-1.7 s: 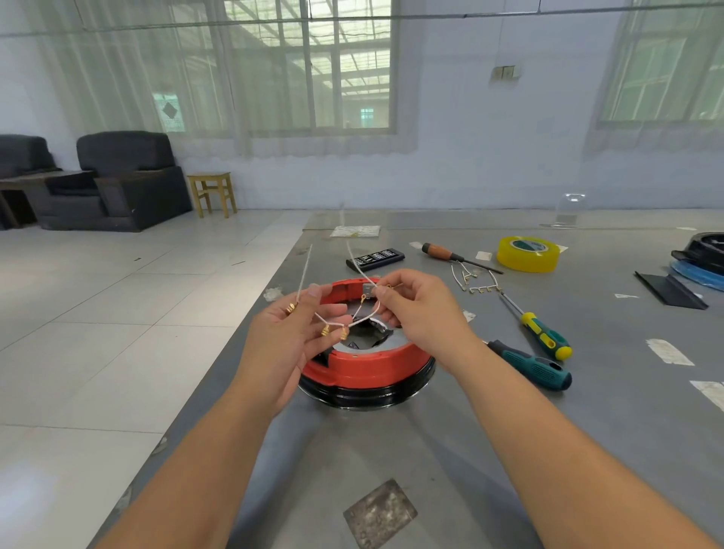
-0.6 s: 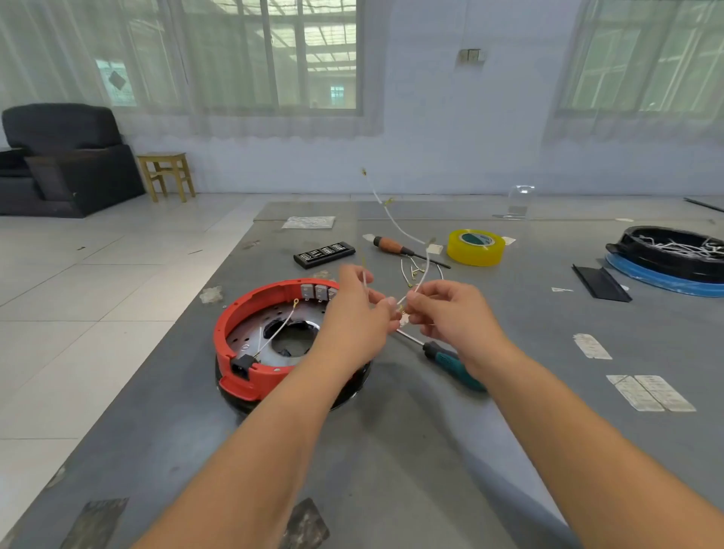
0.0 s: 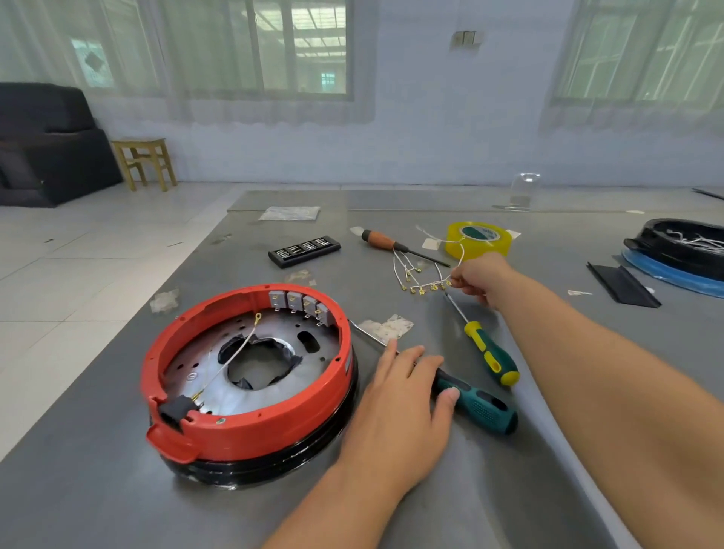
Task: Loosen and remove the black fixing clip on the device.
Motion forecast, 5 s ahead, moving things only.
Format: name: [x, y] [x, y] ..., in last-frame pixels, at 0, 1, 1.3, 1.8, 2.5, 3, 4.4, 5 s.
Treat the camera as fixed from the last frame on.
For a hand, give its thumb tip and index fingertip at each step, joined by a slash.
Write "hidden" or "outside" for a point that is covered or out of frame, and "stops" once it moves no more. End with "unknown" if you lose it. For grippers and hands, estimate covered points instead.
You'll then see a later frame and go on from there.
round red and black device housing: [251, 379] [251, 379] [251, 379] [255, 379] [242, 346] [256, 287] [265, 284] [264, 283]
teal-handled screwdriver: [450, 386] [450, 386] [443, 386] [426, 371] [418, 385] stops
long white wire with several brass terminals: [457, 260] [422, 277] stops
short white wire: [234, 354] [234, 354] [234, 354] [234, 354] [234, 354] [234, 354] [234, 354] [206, 362]
left hand: [452, 383]/[443, 346] [434, 388]/[439, 357] [407, 391]/[428, 347] [212, 431]/[220, 383] [149, 378]/[144, 343] [190, 366]/[172, 338] [228, 381]/[192, 348] [223, 383]/[192, 348]
right hand: [456, 278]/[455, 277] [442, 341]/[438, 343] [437, 391]/[439, 372] [432, 373]/[437, 363] [321, 346]/[307, 354] [345, 319]/[338, 277] [266, 358]/[296, 335] [260, 365]/[254, 359]

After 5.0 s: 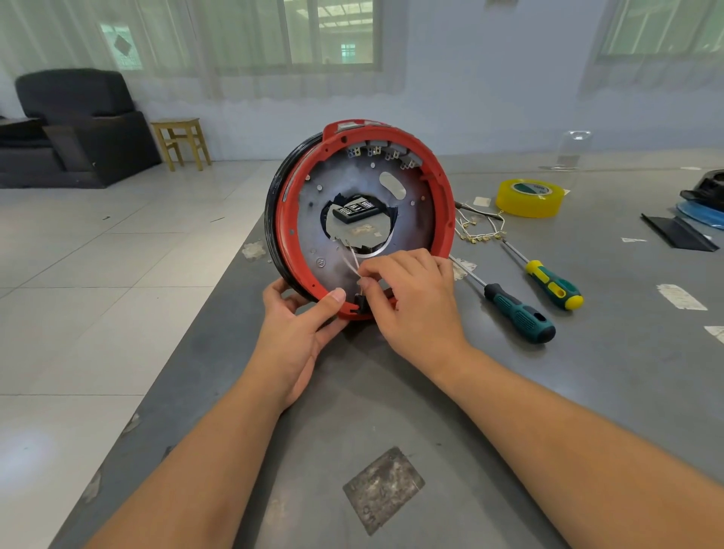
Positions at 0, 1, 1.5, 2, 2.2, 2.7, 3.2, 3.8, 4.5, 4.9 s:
round red and black device housing: [361, 220] [349, 218] [347, 216] [340, 218] [334, 218] [310, 215] [290, 209] [308, 213] stops
teal-handled screwdriver: [500, 298] [500, 298] [500, 298] [500, 298] [495, 294] [461, 277] [436, 289] [428, 301] stops
short white wire: [353, 259] [280, 263] stops
left hand: [341, 294]/[305, 273] [327, 282]/[328, 273] [329, 281]/[339, 290] [322, 280]/[307, 275] [318, 277]/[311, 277] [298, 272]/[293, 273] [290, 279]/[297, 281] [294, 288]/[291, 281] [298, 294]/[290, 286] [294, 297]/[288, 286]
right hand: [370, 279]/[365, 275] [372, 295]/[383, 288] [378, 295]/[382, 285] [469, 292]/[479, 259] [489, 299]/[511, 293] [462, 280]/[459, 279] [440, 296]/[430, 285] [428, 299]/[407, 292] stops

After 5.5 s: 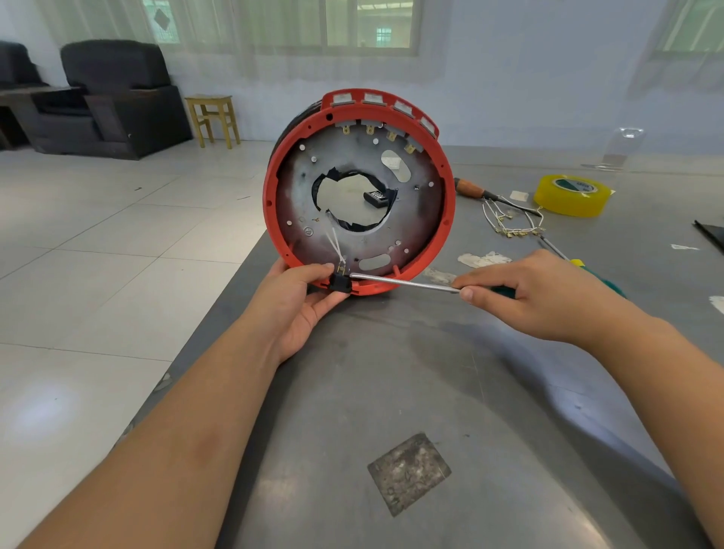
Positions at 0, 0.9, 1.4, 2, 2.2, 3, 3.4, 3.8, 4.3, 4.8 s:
round red and black device housing: [359, 194] [325, 183] [325, 182] [347, 188] [336, 187] [320, 183] [322, 183] [335, 187] [328, 187] [349, 191]
teal-handled screwdriver: [466, 291] [447, 303] [450, 298] [463, 293] [456, 299] [445, 307] [446, 309] [460, 296] [514, 269] [498, 288]
left hand: [331, 274]/[324, 256] [328, 276]/[324, 269] [325, 278]/[322, 268] [329, 280]/[325, 268] [326, 281]/[327, 271] [327, 278]/[325, 269] [325, 273]/[321, 265] [327, 268]/[317, 256] [325, 264]/[307, 252] [336, 259]/[305, 250]
right hand: [468, 284]/[447, 282] [449, 302]/[434, 297] [451, 296]/[433, 288] [464, 288]/[444, 288] [457, 297]/[437, 294] [444, 306]/[427, 306] [445, 302]/[432, 313] [465, 292]/[448, 292] [520, 275]/[520, 265] [488, 284]/[497, 261]

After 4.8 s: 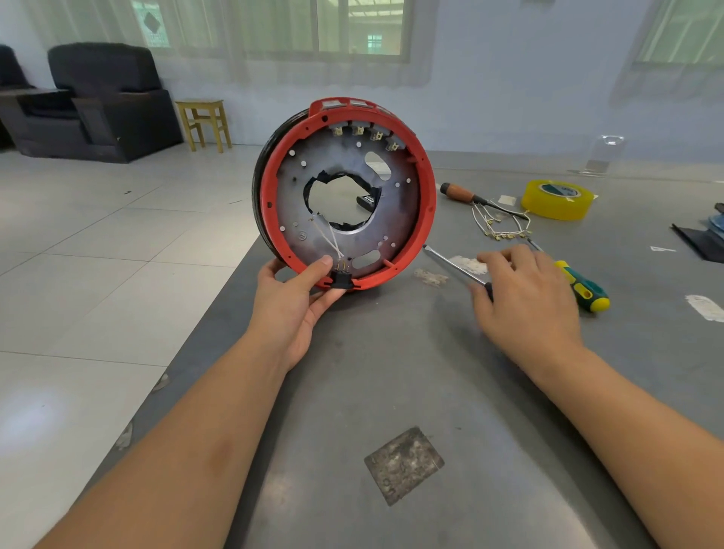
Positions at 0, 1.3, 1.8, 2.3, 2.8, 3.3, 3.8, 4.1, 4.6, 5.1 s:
round red and black device housing: [344, 195] [346, 196] [345, 190] [345, 190] [345, 191] [345, 190] [345, 190] [343, 190] [338, 191] [327, 191]
teal-handled screwdriver: [488, 289] [502, 301] stops
short white wire: [335, 239] [429, 211] [468, 221] [446, 229] [443, 233] [443, 220] [446, 207] [441, 213] stops
left hand: [331, 261]/[300, 253] [328, 250]/[305, 252] [334, 245]/[310, 246] [333, 246]/[310, 244] [334, 245]/[309, 243] [334, 244]/[310, 242] [333, 244]/[309, 242] [330, 243]/[307, 244] [326, 246]/[321, 249] [320, 258]/[321, 257]
right hand: [478, 284]/[486, 263] [427, 238]/[420, 239] [497, 237]/[484, 234] [474, 220]/[474, 220] [476, 240]/[455, 239] [459, 233]/[462, 238] [445, 228]/[450, 227] [444, 228]/[442, 230] [404, 216]/[395, 226] [423, 277]/[429, 251]

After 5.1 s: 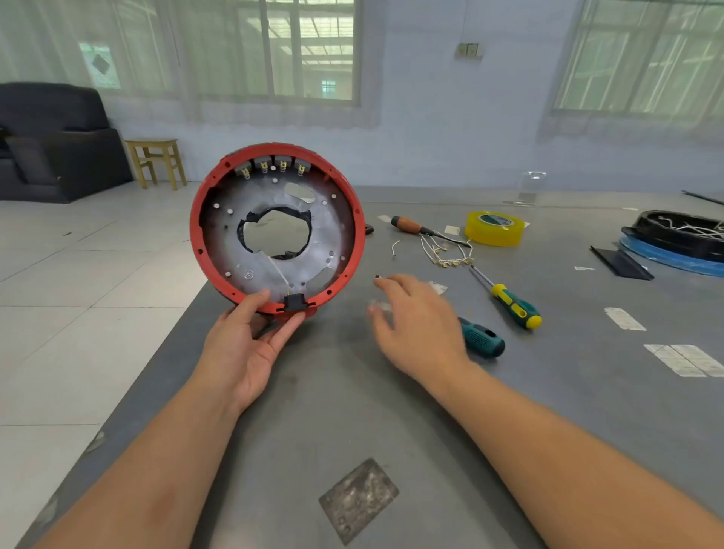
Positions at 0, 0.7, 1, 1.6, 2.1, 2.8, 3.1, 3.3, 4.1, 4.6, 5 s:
round red and black device housing: [277, 230] [281, 231] [274, 230] [280, 229] [300, 230] [327, 235] [330, 236] [333, 236] [342, 241] [311, 232] [322, 233]
teal-handled screwdriver: [468, 332] [424, 301] [425, 292] [378, 292] [389, 299] [397, 296] [394, 293] [393, 289] [389, 299] [381, 302] [386, 296]
left hand: [272, 295]/[274, 293] [273, 298]/[266, 287] [270, 294]/[268, 288] [273, 292]/[262, 287] [280, 295]/[268, 287] [288, 298]/[275, 284] [290, 299]/[279, 283] [290, 299]/[275, 278] [291, 304]/[265, 273] [281, 303]/[266, 283] [286, 304]/[267, 281]
right hand: [373, 307]/[379, 281] [432, 299]/[434, 309] [420, 289]/[426, 300] [383, 293]/[385, 295] [394, 296]/[391, 297] [397, 290]/[401, 297] [395, 285]/[396, 291] [394, 281]/[394, 285] [392, 288]/[394, 296] [385, 297]/[389, 303] [389, 289]/[393, 296]

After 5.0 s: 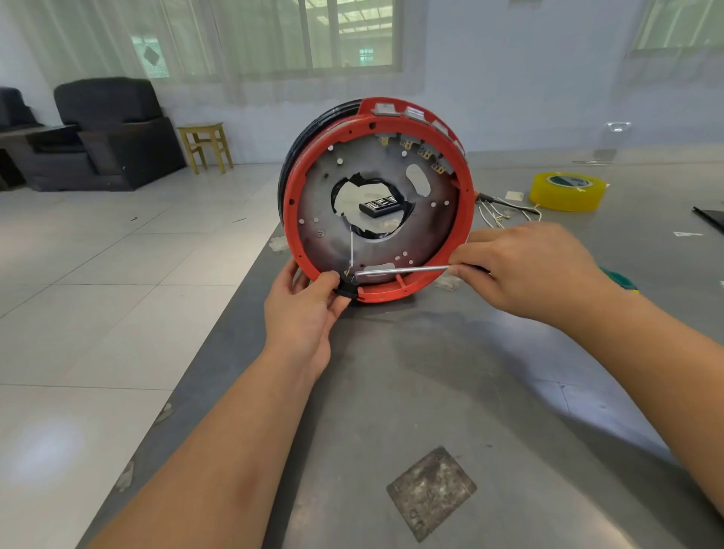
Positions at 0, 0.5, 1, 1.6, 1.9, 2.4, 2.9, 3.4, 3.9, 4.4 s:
round red and black device housing: [376, 200] [389, 204] [390, 203] [377, 200] [359, 198] [345, 197] [350, 199] [349, 197] [350, 198] [355, 223]
teal-handled screwdriver: [455, 267] [451, 262] [450, 269] [450, 269] [475, 262] [529, 265] [524, 276] [552, 290] stops
short white wire: [352, 247] [352, 247] [352, 247] [352, 247] [352, 247] [352, 247] [352, 247] [373, 321] [397, 325] [430, 318]
left hand: [339, 278]/[318, 254] [340, 276]/[312, 243] [338, 275]/[309, 245] [337, 273]/[318, 246] [329, 269]/[309, 248] [318, 264]/[295, 254] [319, 262]/[294, 254] [319, 259]/[296, 252] [320, 258]/[292, 254] [317, 256]/[299, 258]
right hand: [454, 259]/[457, 268] [454, 250]/[457, 260] [451, 259]/[447, 267] [452, 260]/[448, 270] [476, 258]/[474, 265] [542, 266]/[539, 276] [526, 278]/[532, 277] [384, 326]/[392, 325] [414, 322]/[413, 321] [450, 320]/[416, 322]

